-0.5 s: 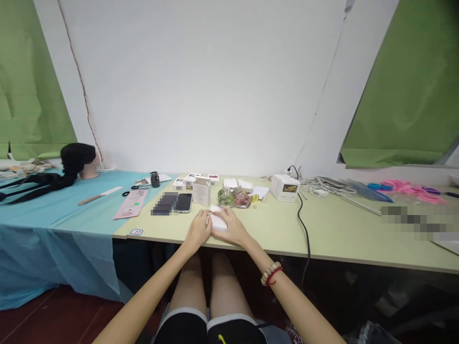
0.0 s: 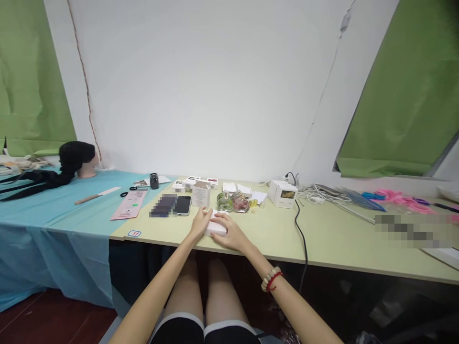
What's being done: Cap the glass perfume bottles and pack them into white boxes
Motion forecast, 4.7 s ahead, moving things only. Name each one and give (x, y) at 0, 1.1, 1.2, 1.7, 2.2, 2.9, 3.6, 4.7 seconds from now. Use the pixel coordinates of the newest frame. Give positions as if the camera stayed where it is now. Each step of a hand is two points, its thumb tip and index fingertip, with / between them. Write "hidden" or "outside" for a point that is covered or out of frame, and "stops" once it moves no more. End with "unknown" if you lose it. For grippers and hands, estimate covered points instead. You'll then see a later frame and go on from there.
plain white inner box: (217, 226) (210, 209) (207, 208) (210, 208) (210, 207) (210, 209) (212, 214) (215, 209)
left hand: (211, 210)/(208, 208) (204, 205)/(205, 205) (202, 204)/(204, 203) (206, 206)/(205, 200) (207, 206)/(204, 200) (207, 205)/(206, 198) (206, 205)/(212, 204) (204, 195)/(197, 186)
right hand: (214, 235)/(210, 221) (211, 211)/(219, 196) (210, 211)/(216, 198) (212, 212)/(218, 199) (212, 211)/(220, 203) (208, 212)/(213, 205) (206, 219)/(205, 211) (209, 216)/(211, 209)

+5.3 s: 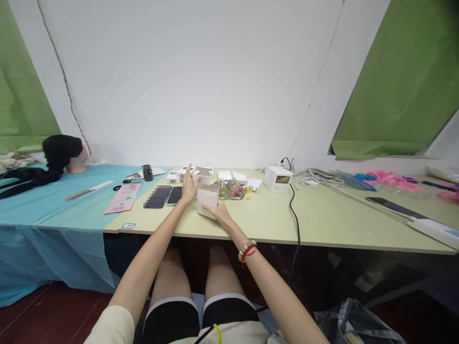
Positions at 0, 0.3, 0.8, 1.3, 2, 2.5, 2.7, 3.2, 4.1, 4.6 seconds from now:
plain white inner box: (208, 201) (207, 202) (216, 192) (207, 179) (200, 176) (206, 178) (205, 177) (210, 179) stops
white printed perfume box: (201, 178) (191, 190) (197, 201) (201, 203) (203, 205) (203, 204) (203, 204) stops
left hand: (199, 178)/(190, 166) (187, 183)/(179, 176) (192, 189)/(192, 184) (202, 194)/(198, 187) (208, 200)/(201, 190) (209, 199)/(191, 184) (209, 198)/(192, 185) (207, 197)/(196, 181) (209, 198)/(204, 191) (209, 200)/(206, 191)
right hand: (203, 206)/(204, 201) (205, 205)/(204, 201) (223, 192)/(227, 185) (209, 185)/(212, 176) (207, 179)/(212, 167) (213, 182)/(215, 168) (213, 180)/(214, 167) (215, 182)/(218, 170) (214, 178)/(204, 173) (217, 177)/(208, 174)

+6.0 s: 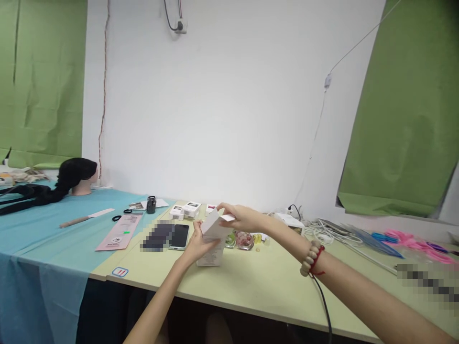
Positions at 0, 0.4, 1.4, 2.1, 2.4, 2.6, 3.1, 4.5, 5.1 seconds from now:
white printed perfume box: (211, 251) (209, 252) (214, 252) (216, 254) (217, 254) (218, 253) (217, 249) (203, 245) (212, 251)
left hand: (218, 240)/(206, 226) (217, 239)/(206, 224) (217, 242)/(205, 229) (217, 246)/(206, 226) (212, 243)/(213, 236) (212, 243)/(216, 240) (221, 251)/(211, 239) (190, 232)/(193, 238) (206, 238)/(206, 235)
right hand: (222, 226)/(217, 215) (218, 220)/(211, 202) (220, 220)/(220, 219) (218, 222)/(220, 225) (215, 230)/(217, 232) (217, 235)/(218, 236) (248, 238)/(251, 230) (238, 247)/(237, 232) (225, 241)/(237, 228)

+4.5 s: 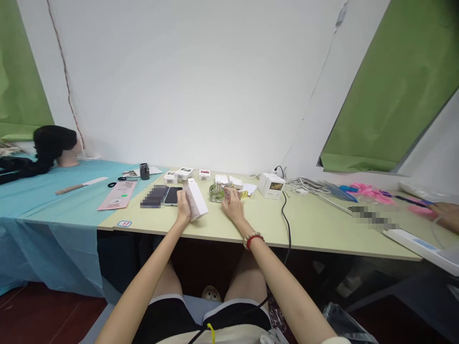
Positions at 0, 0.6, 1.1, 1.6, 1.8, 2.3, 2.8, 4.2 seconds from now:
white printed perfume box: (196, 200) (203, 203) (205, 207) (213, 216) (212, 211) (209, 206) stops
green glass perfume bottle: (217, 194) (220, 192) (220, 192) (225, 190) (228, 189) (210, 185) (207, 192) hidden
left hand: (183, 189)/(187, 195) (197, 193)/(198, 191) (203, 196)/(201, 197) (219, 203)/(215, 203) (217, 199)/(214, 197) (210, 200)/(205, 194) (210, 200)/(204, 188) (211, 200)/(209, 193)
right hand: (226, 200)/(226, 189) (215, 196)/(226, 185) (218, 195)/(224, 183) unknown

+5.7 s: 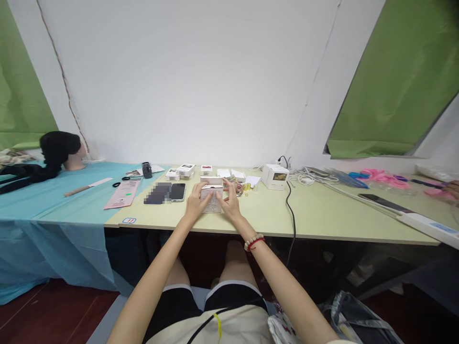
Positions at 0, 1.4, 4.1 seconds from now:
white printed perfume box: (212, 197) (214, 199) (268, 196)
left hand: (212, 193)/(209, 184) (217, 198)/(213, 190) (205, 195)/(207, 197)
right hand: (218, 193)/(223, 179) (221, 192)/(217, 187) (256, 207)/(274, 196)

